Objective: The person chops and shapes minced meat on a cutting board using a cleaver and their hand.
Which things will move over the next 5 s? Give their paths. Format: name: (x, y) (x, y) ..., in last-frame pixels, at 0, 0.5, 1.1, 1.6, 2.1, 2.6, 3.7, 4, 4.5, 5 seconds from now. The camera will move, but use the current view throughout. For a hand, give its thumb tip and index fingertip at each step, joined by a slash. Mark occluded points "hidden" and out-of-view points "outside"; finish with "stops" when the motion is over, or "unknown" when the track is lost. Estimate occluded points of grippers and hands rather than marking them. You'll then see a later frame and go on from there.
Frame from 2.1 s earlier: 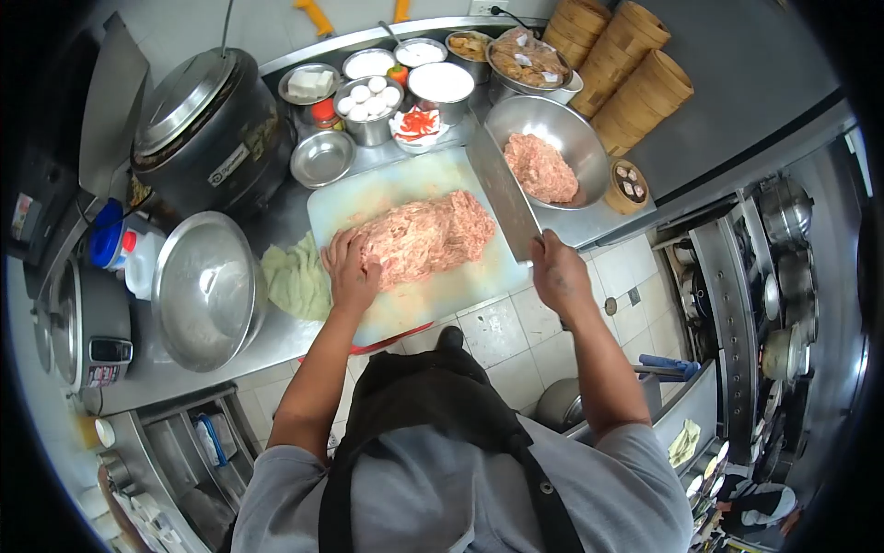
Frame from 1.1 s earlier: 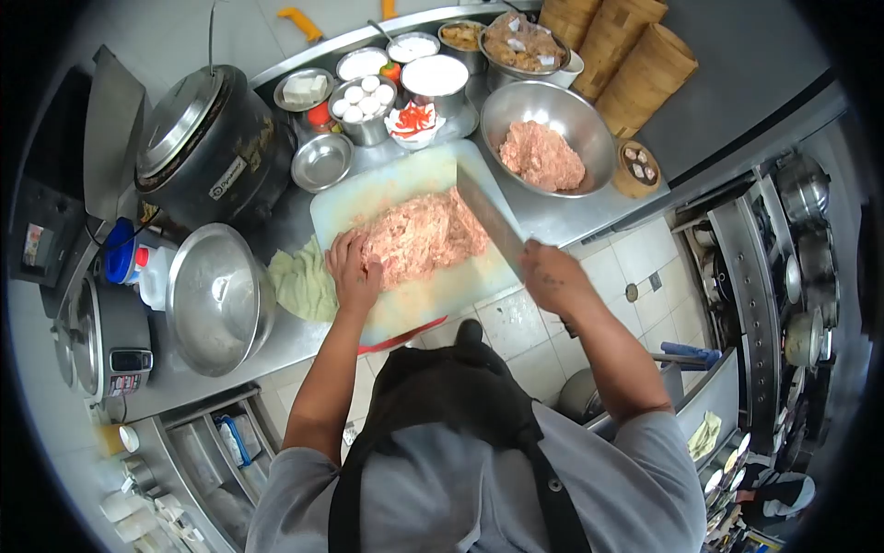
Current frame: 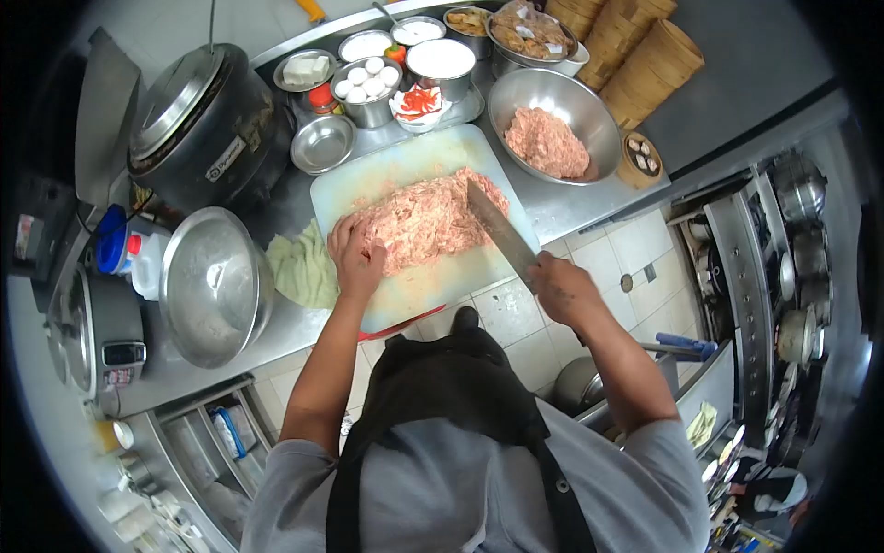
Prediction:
large steel cleaver: (503, 234) (491, 164) (487, 215) (496, 179) (516, 177) (488, 246) (486, 261) (516, 205) (485, 259) (483, 231)
right hand: (535, 268)/(544, 267) (529, 227)/(537, 223) (519, 244)/(525, 244) (536, 231)/(544, 232) (539, 257)/(545, 257) (518, 281)/(527, 281) (506, 317)/(517, 318) (529, 282)/(537, 283) (510, 301)/(522, 298) (514, 252)/(522, 253)

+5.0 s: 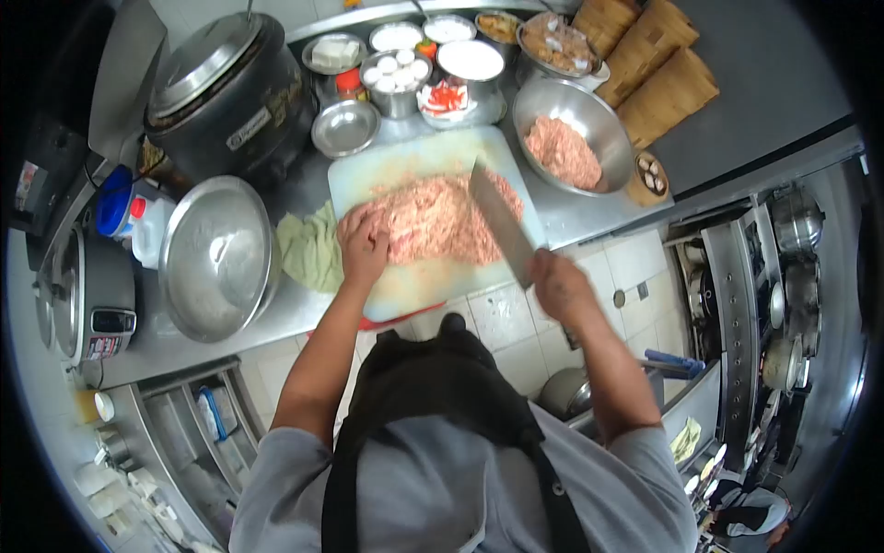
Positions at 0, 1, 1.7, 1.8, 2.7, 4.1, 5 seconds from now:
large steel cleaver: (504, 228) (526, 137) (502, 174) (519, 145) (499, 192) (487, 210) (510, 142)
right hand: (533, 251)/(540, 252) (537, 216)/(547, 216) (534, 227)/(540, 227) (529, 224)/(538, 221) (513, 247)/(521, 247) (525, 255)/(531, 254) (525, 225)/(535, 225)

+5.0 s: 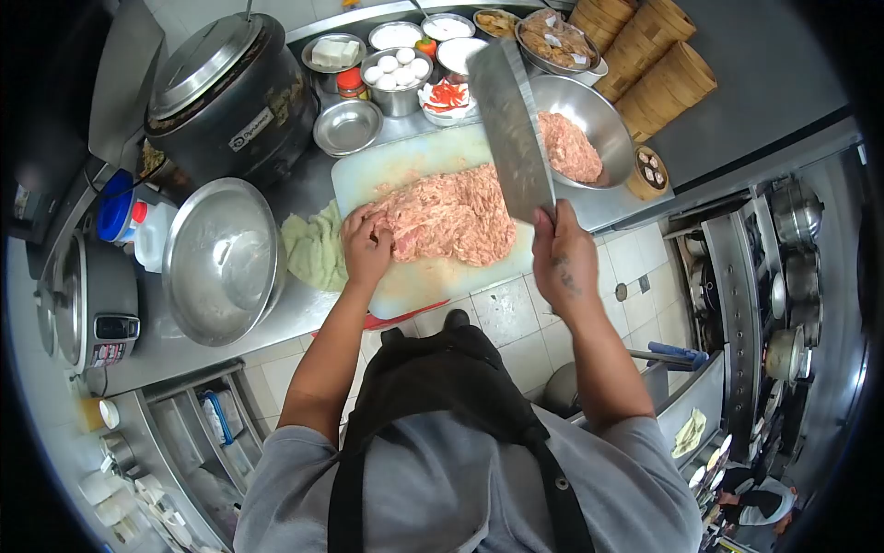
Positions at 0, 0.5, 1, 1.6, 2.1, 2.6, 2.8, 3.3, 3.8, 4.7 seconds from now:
large steel cleaver: (515, 138) (494, 167) (497, 235) (507, 240) (503, 249) (507, 234) (504, 237) (486, 247) (491, 236) (544, 193)
right hand: (532, 220)/(542, 219) (508, 229)/(519, 226) (515, 281)/(523, 280) (528, 323)/(545, 284) (522, 323)/(531, 291) (523, 315)/(527, 282) (524, 312)/(527, 284) (514, 304)/(517, 281) (514, 284)/(523, 277) (548, 274)/(556, 274)

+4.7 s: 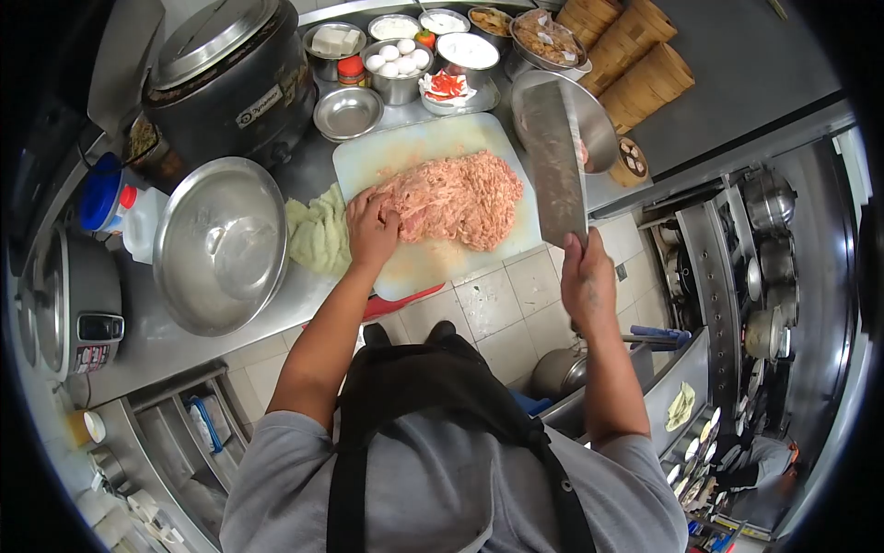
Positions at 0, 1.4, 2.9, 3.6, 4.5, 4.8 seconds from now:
large steel cleaver: (557, 169) (493, 218) (505, 144) (503, 199) (520, 124) (485, 186)
right hand: (563, 241)/(568, 242) (515, 259)/(524, 258) (535, 200)/(536, 195) (529, 225)/(532, 220) (543, 185)/(548, 192) (514, 209)/(517, 212)

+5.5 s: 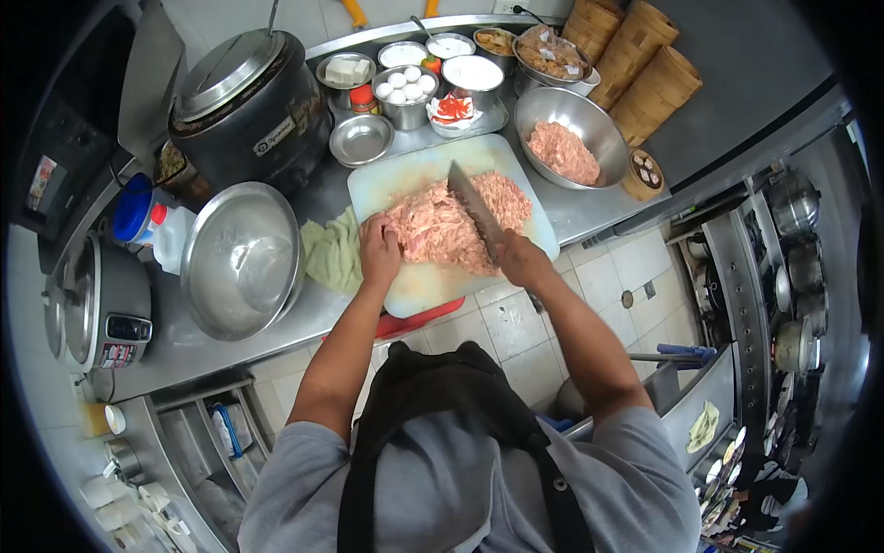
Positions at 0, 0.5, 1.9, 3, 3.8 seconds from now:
large steel cleaver: (477, 214) (489, 204) (510, 280) (495, 225) (518, 222)
large mound of minced meat: (452, 221) (452, 223) (465, 220) (460, 202) (462, 196)
left hand: (389, 230)/(388, 222) (389, 230)/(387, 223) (425, 263)/(406, 203) (418, 235)/(407, 185) (415, 234)/(414, 187)
right hand: (503, 236)/(508, 233) (518, 230)/(522, 226) (556, 286)/(570, 276) (523, 220)/(537, 208) (566, 225)/(574, 218)

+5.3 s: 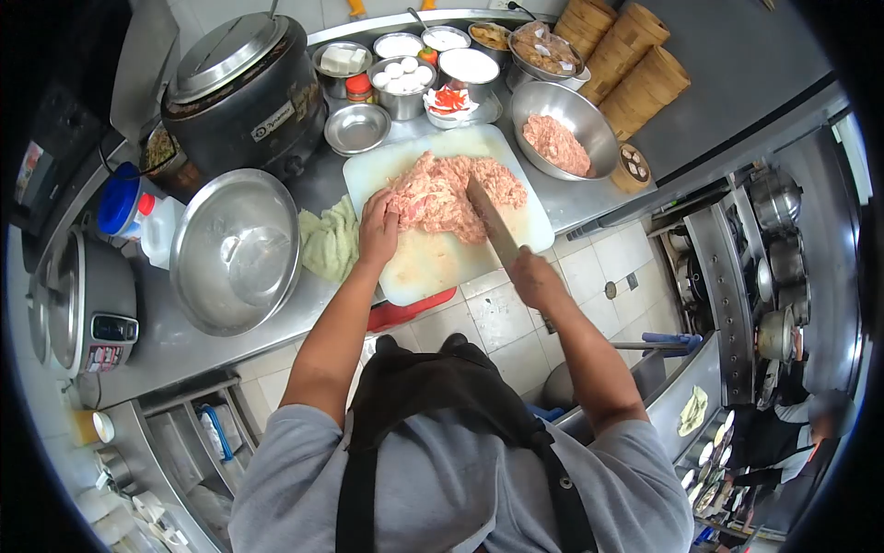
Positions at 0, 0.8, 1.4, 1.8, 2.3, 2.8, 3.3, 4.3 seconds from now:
large steel cleaver: (495, 227) (495, 210) (530, 171) (494, 209) (513, 155) (523, 115) (500, 123) (467, 200)
right hand: (522, 254)/(527, 255) (512, 255)/(518, 246) (548, 240)/(547, 243) (523, 244)/(527, 252) (540, 215)/(544, 224) (531, 193)/(536, 197) (504, 189)/(510, 190) (495, 224)/(500, 226)

